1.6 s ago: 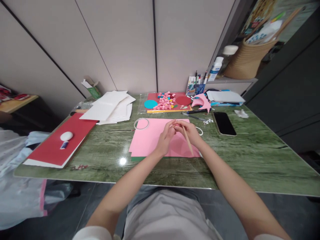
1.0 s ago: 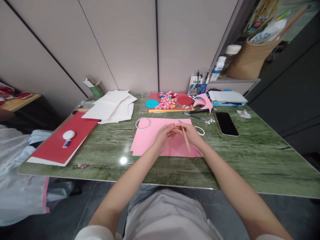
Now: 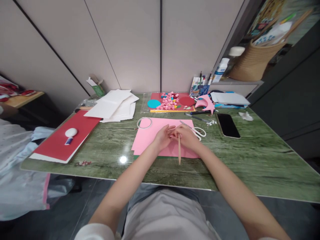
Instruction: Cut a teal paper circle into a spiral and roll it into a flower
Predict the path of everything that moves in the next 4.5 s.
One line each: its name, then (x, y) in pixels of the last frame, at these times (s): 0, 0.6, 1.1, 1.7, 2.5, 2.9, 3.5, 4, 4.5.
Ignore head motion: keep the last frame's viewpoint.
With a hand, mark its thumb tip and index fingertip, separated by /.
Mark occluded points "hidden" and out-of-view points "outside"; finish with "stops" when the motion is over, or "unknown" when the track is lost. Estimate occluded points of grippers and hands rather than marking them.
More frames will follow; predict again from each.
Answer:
wooden pencil: (179, 149) (180, 146) (181, 142) (180, 143) stops
small pink paper flower: (173, 134) (176, 129) stops
left hand: (170, 125)/(175, 127) (175, 128)/(175, 126) (173, 128)/(172, 124) (174, 129)/(171, 124) (172, 127)/(171, 124) (173, 128)/(170, 124) (171, 127)/(168, 125) (173, 128)/(171, 124) (174, 128)/(171, 124)
right hand: (173, 136)/(177, 138) (176, 132)/(180, 134) (179, 129)/(181, 132) stops

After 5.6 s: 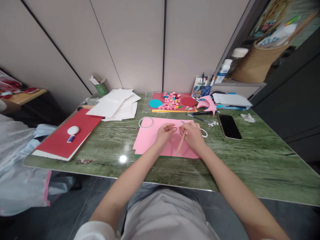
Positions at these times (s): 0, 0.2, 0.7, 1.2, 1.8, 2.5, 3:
wooden pencil: (182, 142) (181, 142) (182, 141) (181, 141) (181, 142) (181, 142) (179, 148)
small pink paper flower: (177, 128) (171, 126) (177, 129) (173, 126) (175, 127) (171, 125) (166, 99)
left hand: (177, 129)/(174, 125) (173, 127)/(169, 122) (175, 127)/(173, 126) (174, 127)/(173, 124) (175, 127)/(174, 125) (172, 127)/(169, 123) (168, 100)/(167, 98)

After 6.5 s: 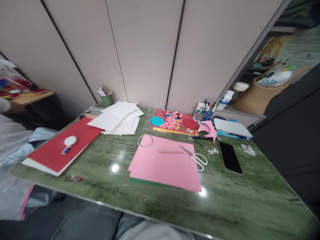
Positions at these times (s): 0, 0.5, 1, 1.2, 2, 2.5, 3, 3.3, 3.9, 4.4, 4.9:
teal paper circle: (158, 121) (158, 121) (158, 121) (159, 120) (177, 138) (184, 159) (185, 150) (177, 143) (176, 141) (174, 142) (173, 145)
white-handled scissors: (194, 157) (194, 157) (194, 157) (194, 157) (196, 160) (203, 155) (207, 155) (194, 161) (191, 164) (189, 165) (187, 165)

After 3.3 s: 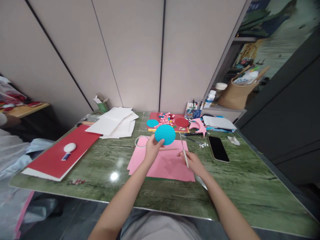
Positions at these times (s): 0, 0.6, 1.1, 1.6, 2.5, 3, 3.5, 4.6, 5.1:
white-handled scissors: (185, 153) (183, 155) (180, 157) (179, 157) (188, 151) (183, 153) stops
right hand: (181, 155)/(179, 158) (180, 157)/(177, 161) (178, 158)/(175, 163) (176, 159)/(174, 165) (180, 155)/(181, 154) (181, 155)/(179, 158) stops

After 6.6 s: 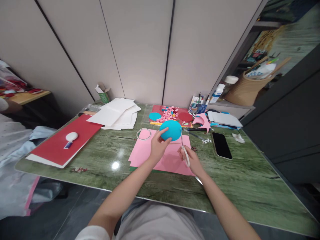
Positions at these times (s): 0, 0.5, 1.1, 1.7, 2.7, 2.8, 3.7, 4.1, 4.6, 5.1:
left hand: (171, 138)/(168, 128) (170, 137)/(170, 133) (170, 138)/(169, 132) (169, 138)/(169, 132) (169, 139)/(170, 132) stops

